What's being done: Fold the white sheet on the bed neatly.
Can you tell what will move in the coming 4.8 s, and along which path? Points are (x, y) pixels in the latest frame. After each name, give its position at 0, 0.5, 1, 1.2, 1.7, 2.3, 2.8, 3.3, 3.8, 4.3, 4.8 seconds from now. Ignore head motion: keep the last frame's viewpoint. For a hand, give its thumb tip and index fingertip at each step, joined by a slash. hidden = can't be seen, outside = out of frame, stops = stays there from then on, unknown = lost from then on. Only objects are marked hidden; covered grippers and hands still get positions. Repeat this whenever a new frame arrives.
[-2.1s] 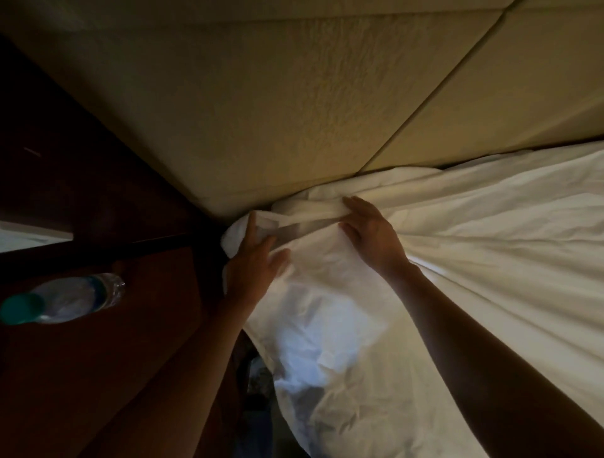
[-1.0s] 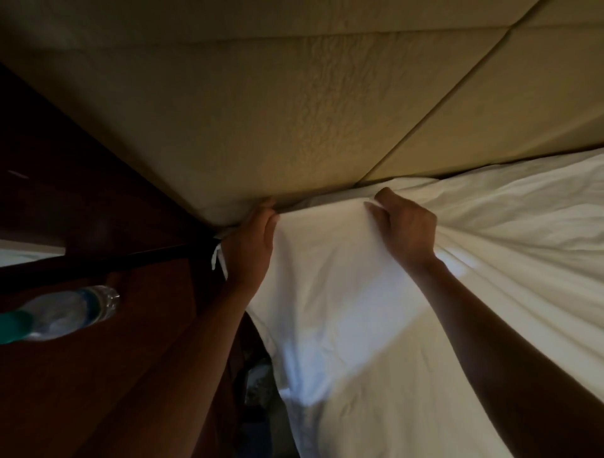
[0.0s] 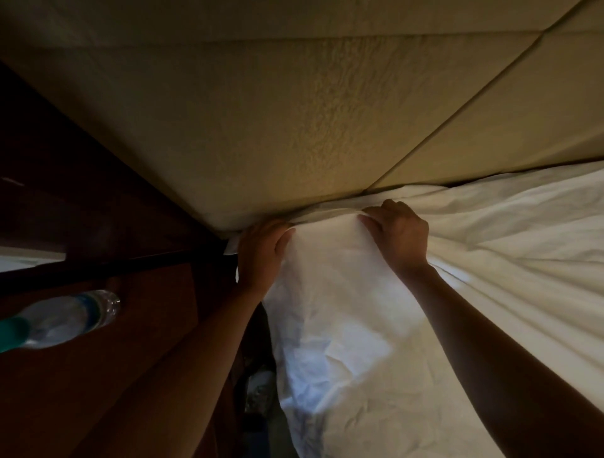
white sheet: (396, 321) (399, 317) (415, 325) (583, 376) (583, 376) (583, 376) outside outside outside outside outside
left hand: (287, 228)/(287, 227) (281, 208)/(279, 212) (297, 222)/(292, 216) (343, 222)/(345, 213) (561, 295)/(549, 279) outside/(577, 262) outside/(603, 262) outside (587, 187)/(561, 183) outside/(601, 155) outside
right hand: (367, 213)/(369, 214) (383, 180)/(386, 190) (364, 206)/(364, 201) (427, 215)/(431, 202) outside outside outside outside outside outside outside

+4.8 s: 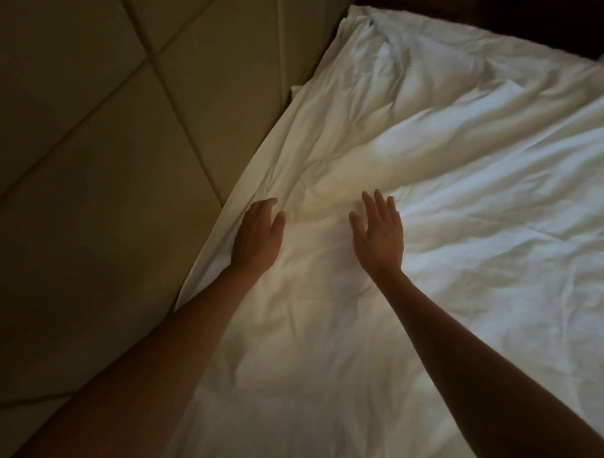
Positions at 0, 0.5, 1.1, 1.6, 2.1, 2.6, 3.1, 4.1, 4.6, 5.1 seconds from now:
white sheet: (415, 246) (431, 192) (429, 171) (400, 178) (406, 228) stops
left hand: (280, 212)/(274, 202) (341, 152)/(318, 167) (307, 72)/(290, 73) (296, 127)/(291, 119) (304, 216)/(300, 194) (280, 294)/(276, 271) (336, 395)/(325, 360) outside outside outside
right hand: (355, 212)/(366, 193) (372, 205)/(379, 189) (363, 169)/(361, 156) (332, 182)/(335, 167) (330, 187)/(331, 171) (327, 281)/(327, 259) (410, 399)/(415, 361) outside outside outside

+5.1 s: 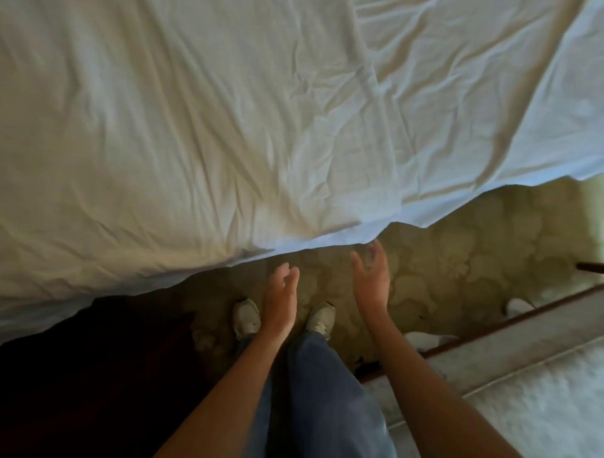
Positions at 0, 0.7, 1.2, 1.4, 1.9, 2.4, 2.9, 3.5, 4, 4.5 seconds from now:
white sheet: (198, 123) (248, 138) (247, 159) (230, 163) (164, 184) (132, 191) (67, 189) (8, 150) outside outside
left hand: (294, 268)/(288, 262) (341, 223)/(338, 234) (316, 269)/(317, 264) (299, 291)/(294, 287) (310, 312)/(301, 304) (170, 330)/(185, 309) (173, 354)/(178, 333) (26, 359)/(49, 334) outside/(8, 369) outside
right hand: (353, 253)/(374, 240) (388, 237)/(379, 245) (418, 245)/(417, 265) (408, 260)/(406, 270) (343, 295)/(318, 294) (335, 300)/(329, 289) (220, 316)/(209, 325) (192, 314)/(217, 292) (155, 310)/(176, 302) (91, 283)/(113, 275)

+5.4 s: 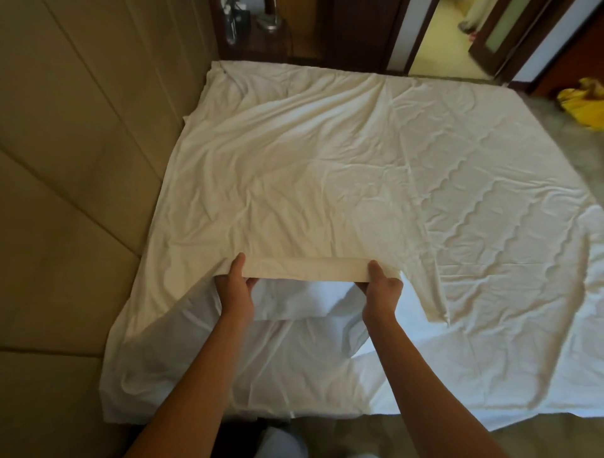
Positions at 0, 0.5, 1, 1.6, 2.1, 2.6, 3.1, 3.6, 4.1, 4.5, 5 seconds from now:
white sheet: (283, 189) (295, 159) (298, 141) (297, 146) (297, 160) (304, 162) (305, 170) (321, 172) (327, 172) (334, 170) (346, 156)
left hand: (244, 255)/(236, 248) (250, 204)/(256, 207) (256, 170)/(264, 176) (265, 153)/(273, 162) (271, 164)/(278, 169) (297, 175)/(296, 180) (342, 224)/(338, 224) (355, 238)/(354, 235) (361, 216)/(362, 219) (375, 207)/(375, 203) (373, 164)/(377, 167)
right hand: (372, 264)/(369, 268) (371, 215)/(368, 216) (358, 177)/(353, 181) (339, 160)/(337, 167) (330, 172)/(326, 177) (326, 176)/(327, 175) (376, 245)/(383, 245) (370, 243)/(368, 246) (390, 228)/(388, 224) (388, 223)/(387, 224) (425, 169)/(424, 172)

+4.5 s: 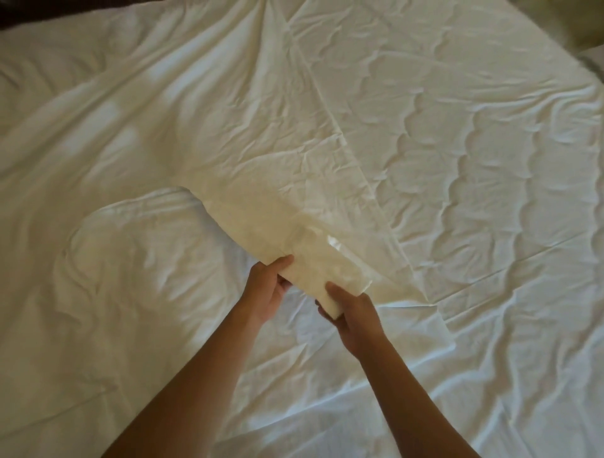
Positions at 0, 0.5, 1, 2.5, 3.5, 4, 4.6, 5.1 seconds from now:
white sheet: (179, 217) (206, 168) (217, 162) (156, 240) (40, 356) (24, 338) (80, 305) (42, 325)
left hand: (293, 257)/(293, 245) (268, 164)/(276, 167) (269, 176)/(284, 184) (175, 311)/(163, 294) outside outside/(17, 452) (89, 389)/(93, 376) outside/(49, 442)
right hand: (325, 287)/(324, 281) (364, 147)/(364, 150) (345, 177)/(340, 179) (222, 276)/(231, 252) (96, 440)/(94, 431) (125, 423)/(119, 437) (140, 405)/(130, 415) (110, 413)/(98, 422)

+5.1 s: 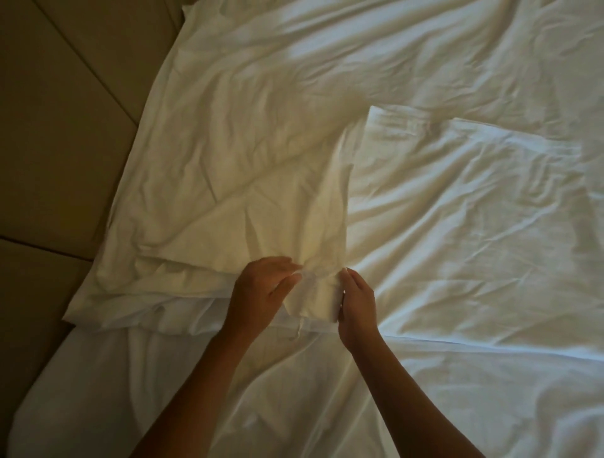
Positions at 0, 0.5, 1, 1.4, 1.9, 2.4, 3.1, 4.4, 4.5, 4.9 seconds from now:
white sheet: (340, 170) (346, 182) (353, 188) (353, 133) (315, 99) (293, 98) (284, 99) (313, 125) (315, 130) (317, 129)
left hand: (297, 271)/(296, 266) (298, 315)/(303, 309) (257, 278)/(271, 277) (199, 182)/(210, 174) (136, 116)/(164, 119) (147, 143)/(168, 143) (172, 123)/(164, 121) (252, 96)/(245, 82) (248, 111)/(242, 97) (247, 120)/(240, 101)
right hand: (337, 271)/(326, 273) (329, 280)/(319, 284) (323, 291)/(316, 274) (297, 170)/(287, 150) (206, 62)/(201, 51) (186, 86)/(186, 83) (222, 99)/(228, 104) (282, 63)/(301, 83) (288, 67)/(308, 88) (293, 97)/(300, 97)

